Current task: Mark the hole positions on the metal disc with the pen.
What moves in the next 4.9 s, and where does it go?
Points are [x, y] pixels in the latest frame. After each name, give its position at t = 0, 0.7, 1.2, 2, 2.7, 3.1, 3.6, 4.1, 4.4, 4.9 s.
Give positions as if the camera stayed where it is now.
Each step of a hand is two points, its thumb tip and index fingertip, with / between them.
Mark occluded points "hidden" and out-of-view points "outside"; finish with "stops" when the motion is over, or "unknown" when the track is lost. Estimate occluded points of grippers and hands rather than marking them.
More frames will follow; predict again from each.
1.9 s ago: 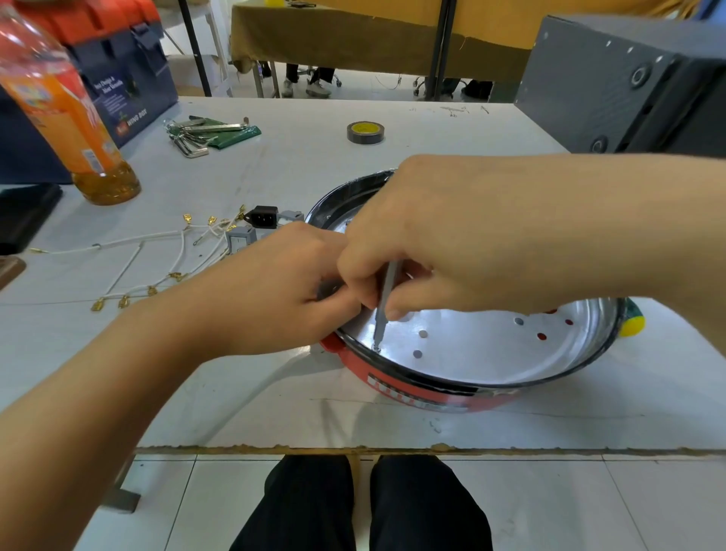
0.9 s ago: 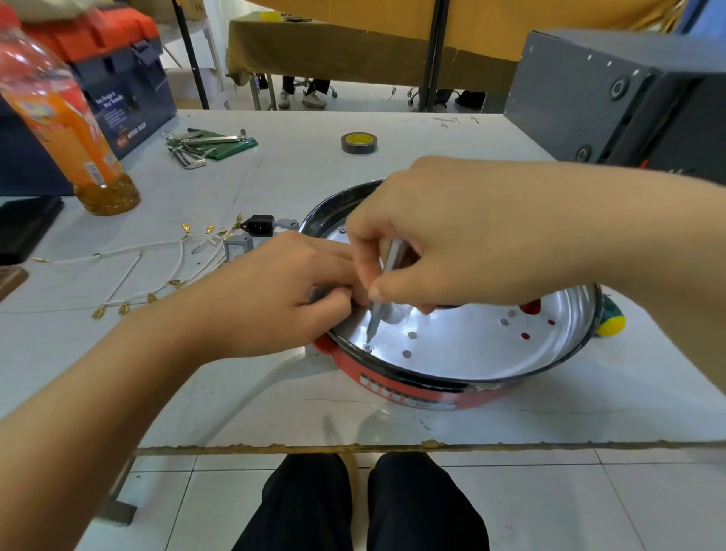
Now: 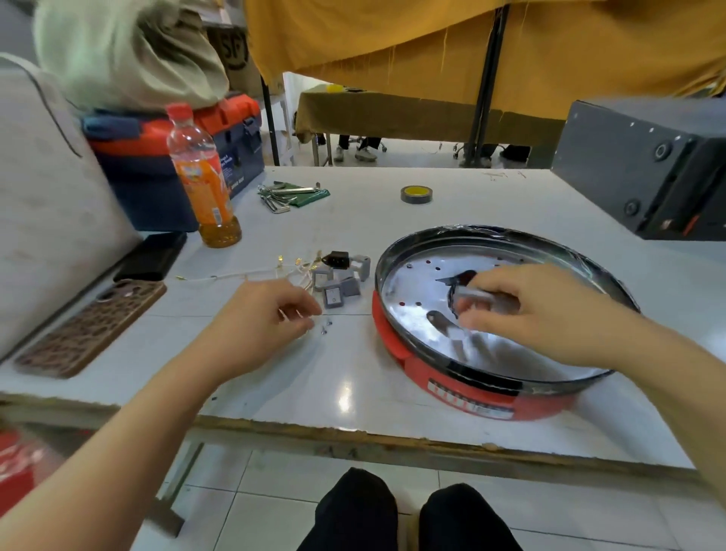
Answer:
slim silver pen-style screwdriver: [490, 299] [486, 294] [465, 289] [486, 305] [483, 306] [500, 313] stops
perforated metal disc on red base: [497, 312] [493, 313] [493, 320] [499, 322] [496, 323] [499, 324] stops
small silver screw: [324, 329] [365, 312] [402, 296] hidden hidden [489, 367] [499, 378] [507, 394] [509, 402] [508, 403]
left hand: [311, 316]/[324, 312] [332, 313]/[339, 316] [396, 292]/[400, 290] [471, 330]/[473, 336] [495, 354]/[499, 355] [488, 365]/[504, 372] [498, 382]/[510, 382] [506, 393]/[515, 397] [511, 400]/[521, 404] [518, 401]/[521, 411]
right hand: [456, 316]/[464, 318] [458, 312]/[497, 328] [451, 315]/[474, 320] [470, 330]/[511, 333] [465, 329]/[506, 323] [477, 339]/[508, 345] [468, 340]/[509, 350] [470, 340]/[506, 351] [468, 341]/[507, 351] [473, 341]/[514, 351]

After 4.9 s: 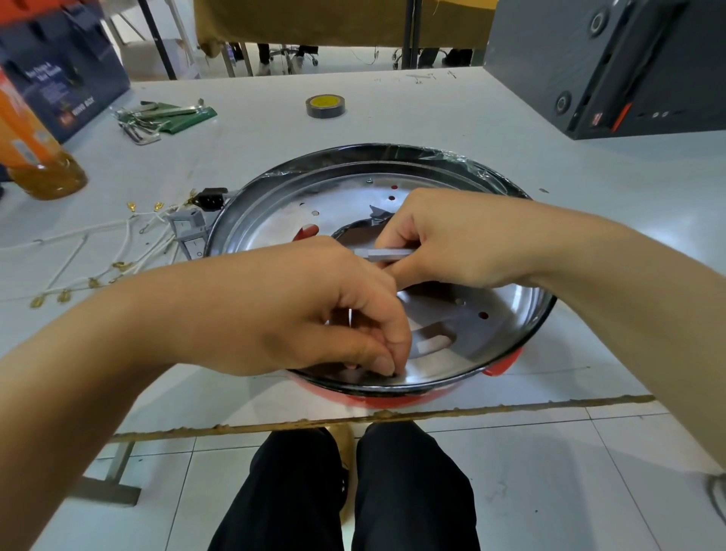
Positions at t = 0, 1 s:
slim silver pen-style screwdriver: [392, 253] [445, 209]
left hand: [403, 367]/[408, 377] [391, 379]/[402, 373]
right hand: [363, 288]/[405, 298] [397, 137]/[416, 241]

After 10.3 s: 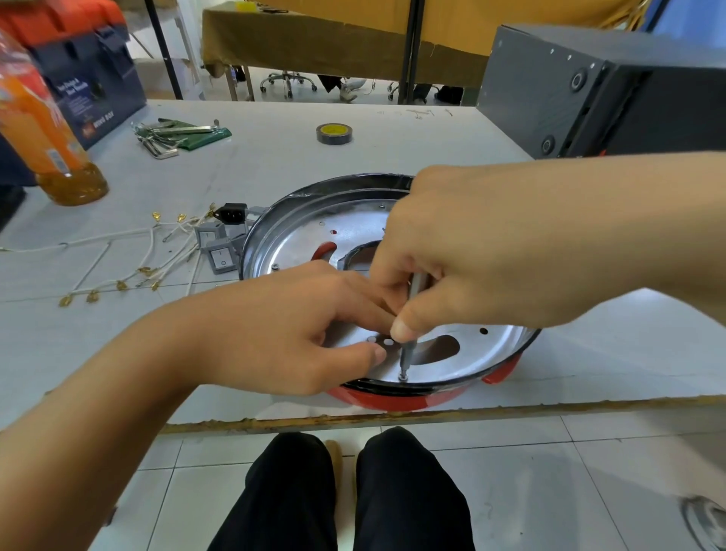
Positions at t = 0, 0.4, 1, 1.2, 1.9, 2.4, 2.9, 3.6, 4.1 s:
slim silver pen-style screwdriver: hidden [431, 288] [445, 192] [441, 198] [429, 250] [413, 246] [431, 246] [417, 265] [409, 260]
perforated metal disc on red base: [391, 284] [391, 284] [404, 290] [405, 288] [392, 273] [413, 260] [419, 256] [438, 280] [432, 278]
small silver screw: hidden [402, 377] hidden hidden hidden hidden hidden [546, 312] [538, 314]
left hand: [392, 352]/[386, 382] [391, 353]/[422, 358] [477, 384]/[400, 335] [464, 413]/[393, 354] [409, 388]/[377, 301] [403, 340]/[363, 287] [402, 334]/[372, 296] [366, 305]/[396, 265] [327, 261]/[322, 234]

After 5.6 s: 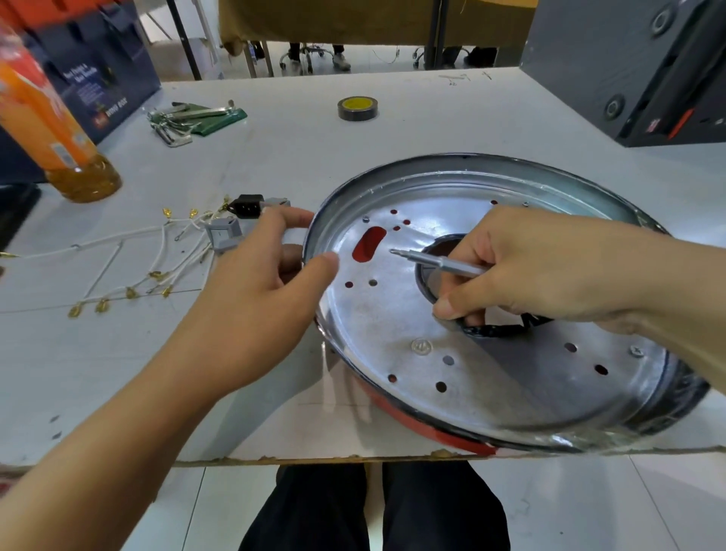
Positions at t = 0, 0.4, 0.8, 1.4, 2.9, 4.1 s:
small silver screw: [636, 351] [638, 356] [638, 357] [644, 356] [653, 351] [653, 352]
small silver screw: hidden [230, 297] [251, 276] [296, 230] hidden hidden
left hand: [340, 246]/[340, 224] [244, 259]/[261, 260] [235, 288]/[247, 281] [298, 232]/[315, 211] [420, 365]/[443, 372] [421, 382]/[425, 386]
right hand: [420, 307]/[460, 325] [419, 313]/[446, 330] [422, 315]/[445, 328] [423, 308]/[478, 328] [427, 311]/[462, 330] [430, 314]/[461, 327]

